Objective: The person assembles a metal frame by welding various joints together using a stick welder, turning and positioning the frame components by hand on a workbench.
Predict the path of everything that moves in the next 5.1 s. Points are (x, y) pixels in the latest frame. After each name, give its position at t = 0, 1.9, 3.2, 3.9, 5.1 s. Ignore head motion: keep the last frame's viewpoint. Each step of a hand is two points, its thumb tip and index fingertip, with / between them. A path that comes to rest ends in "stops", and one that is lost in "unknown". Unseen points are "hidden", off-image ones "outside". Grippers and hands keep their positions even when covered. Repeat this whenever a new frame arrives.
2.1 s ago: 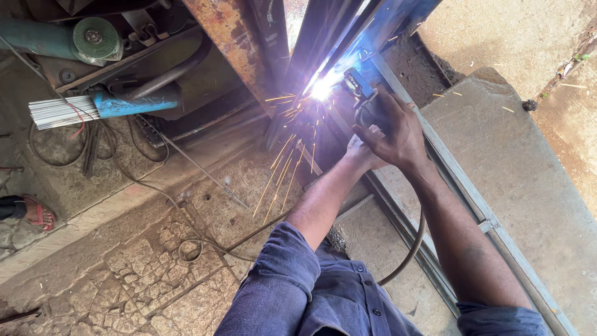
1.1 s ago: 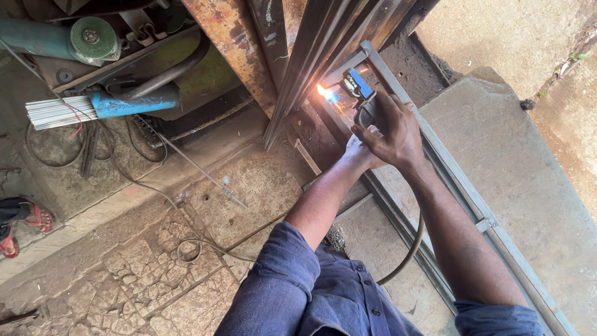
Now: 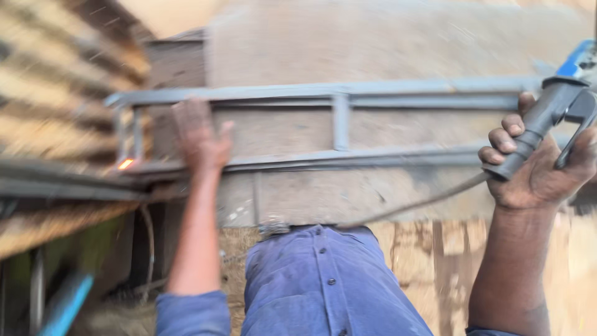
blue and black welding electrode holder: (546, 112) outside outside (555, 159) (533, 145)
right hand: (582, 145)/(522, 120) outside outside/(587, 244) (519, 188)/(580, 154) (502, 175)/(553, 137)

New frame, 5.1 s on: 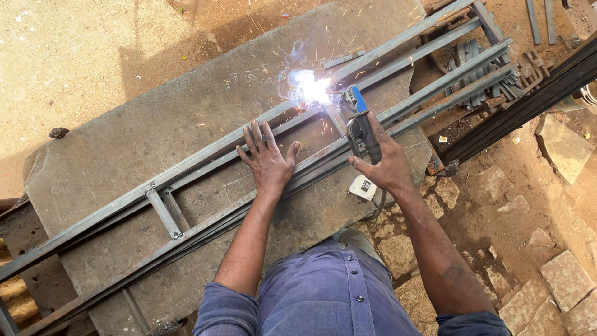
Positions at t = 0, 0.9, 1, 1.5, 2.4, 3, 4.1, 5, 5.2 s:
blue and black welding electrode holder: (362, 126) (366, 124) (366, 124) (365, 122) (392, 179) (389, 179) (385, 176) (436, 163) (533, 144)
right hand: (352, 161)/(373, 112) (353, 158)/(376, 111) (353, 158)/(376, 111) (353, 157)/(376, 109) (374, 214)/(404, 170) (371, 212)/(402, 170) (374, 207)/(397, 163) (414, 195)/(456, 154) (489, 175)/(559, 141)

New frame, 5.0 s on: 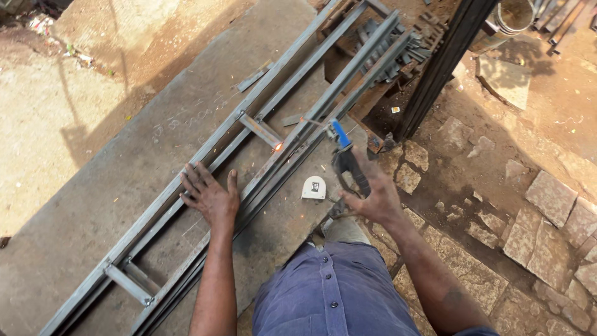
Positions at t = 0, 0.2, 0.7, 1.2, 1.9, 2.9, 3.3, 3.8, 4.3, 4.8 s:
blue and black welding electrode holder: (348, 159) (422, 113) (502, 0) outside outside outside stops
left hand: (234, 172)/(195, 161) (231, 176)/(193, 168) (240, 167)/(198, 165) (349, 109)/(303, 68) (355, 110)/(307, 69) stops
right hand: (343, 194)/(359, 145) (402, 153)/(439, 104) (472, 52)/outside (441, 20)/outside (432, 19)/outside (436, 21)/outside (437, 17)/outside (435, 24)/outside stops

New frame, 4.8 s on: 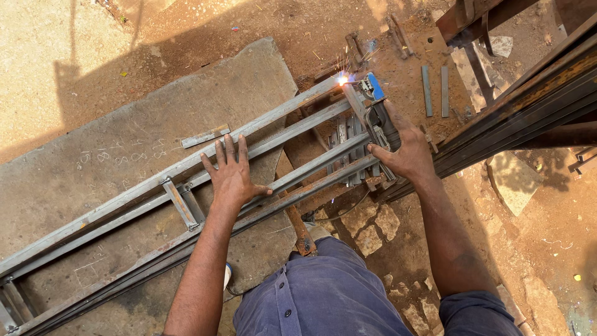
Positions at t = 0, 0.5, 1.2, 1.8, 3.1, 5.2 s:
blue and black welding electrode holder: (382, 114) (400, 122) (399, 168) (397, 167) (392, 163) outside
left hand: (272, 197)/(240, 138) (272, 197)/(240, 136) (274, 197)/(243, 137) (272, 196)/(241, 136) (272, 196)/(241, 136) (260, 146)/(235, 135)
right hand: (370, 150)/(389, 102) (379, 161)/(413, 112) (387, 200)/(418, 159) (388, 198)/(416, 158) (389, 197)/(413, 152) (354, 136)/(342, 114)

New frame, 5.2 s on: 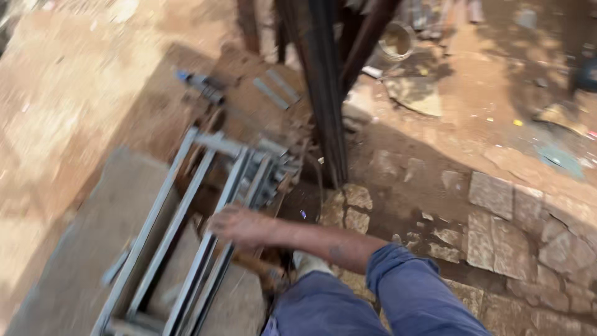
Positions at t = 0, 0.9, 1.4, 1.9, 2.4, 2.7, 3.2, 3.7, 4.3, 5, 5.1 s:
ladder-shaped steel frame: (154, 294) (154, 294) outside outside outside outside outside outside outside outside outside
left hand: (164, 308)/(133, 320) (195, 212)/(156, 203) (216, 215)/(204, 222) (244, 280)/(234, 278) outside outside outside outside outside outside outside
right hand: (236, 235)/(212, 228) (216, 109)/(214, 106) (253, 105)/(250, 112) (206, 234)/(158, 199) outside outside outside outside outside outside outside

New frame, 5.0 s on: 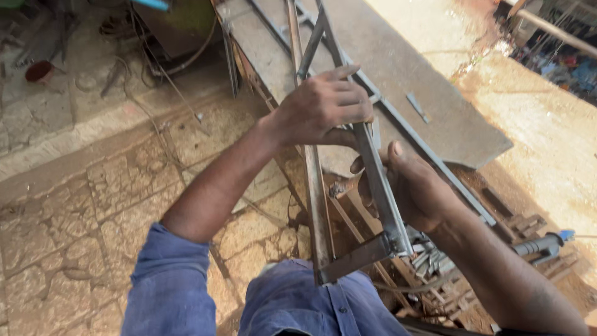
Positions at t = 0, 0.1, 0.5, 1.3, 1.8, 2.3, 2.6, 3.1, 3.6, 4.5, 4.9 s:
ladder-shaped steel frame: (308, 33) (304, 39) (296, 45) (301, 40) (291, 42) (288, 41) (281, 31) (321, 61) (329, 76) (341, 74) (349, 88)
left hand: (361, 153)/(363, 123) (361, 163)/(361, 134) (347, 188)/(357, 163) (225, 116)/(267, 133) (239, 112)/(277, 128) (278, 109)/(315, 122) (297, 160)/(323, 170) (332, 236)/(334, 237) (326, 243)/(326, 248) (312, 7)/(307, 15) (314, 20)/(310, 25)
right hand: (397, 151)/(363, 175) (384, 164)/(360, 181) (362, 195)/(350, 204) (432, 130)/(350, 159) (466, 129)/(374, 160) (510, 136)/(438, 158) (471, 162)/(407, 200) (389, 249)/(404, 253) (382, 251)/(390, 261) (366, 88)/(379, 87) (367, 100)/(376, 104)

